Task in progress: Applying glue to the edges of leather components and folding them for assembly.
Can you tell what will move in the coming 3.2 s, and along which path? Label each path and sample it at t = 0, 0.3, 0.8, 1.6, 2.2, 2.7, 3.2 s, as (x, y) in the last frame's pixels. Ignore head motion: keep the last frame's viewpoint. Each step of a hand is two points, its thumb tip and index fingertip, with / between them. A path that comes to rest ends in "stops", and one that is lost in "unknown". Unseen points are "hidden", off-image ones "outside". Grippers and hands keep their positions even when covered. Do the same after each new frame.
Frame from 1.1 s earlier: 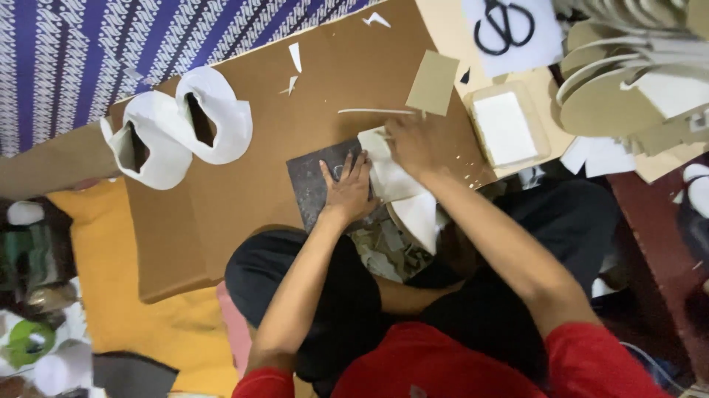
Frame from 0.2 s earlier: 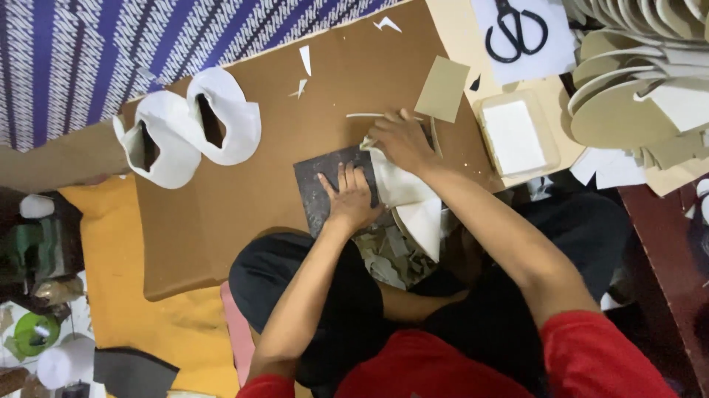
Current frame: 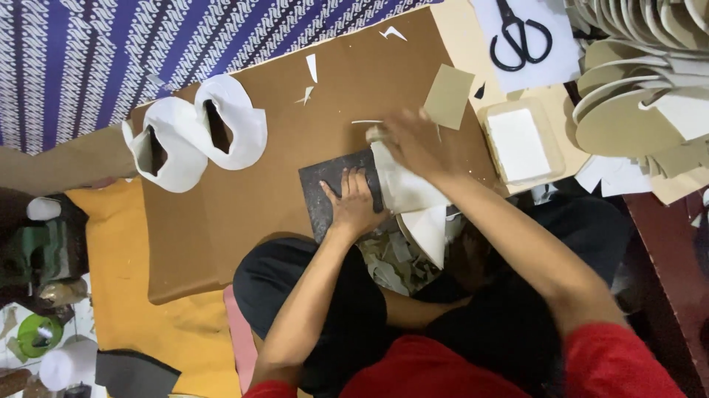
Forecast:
white leather shoe upper: (412, 195) (412, 195) (412, 195) (412, 195) (412, 195) (407, 197) (383, 180)
small cream glue applicator pad: (376, 134) (425, 140) (396, 145) (428, 185) (461, 182) (416, 169) (413, 161)
left hand: (386, 211)/(362, 171) (387, 213)/(367, 160) (389, 219)/(376, 160) (387, 205)/(372, 158) (386, 209)/(373, 159) (386, 184)/(373, 181) (317, 154)/(371, 178)
right hand: (385, 140)/(385, 133) (428, 142)/(427, 138) (403, 147)/(402, 138) (425, 185)/(432, 178) (456, 185)/(463, 183) (414, 171)/(421, 166) (408, 172)/(406, 163)

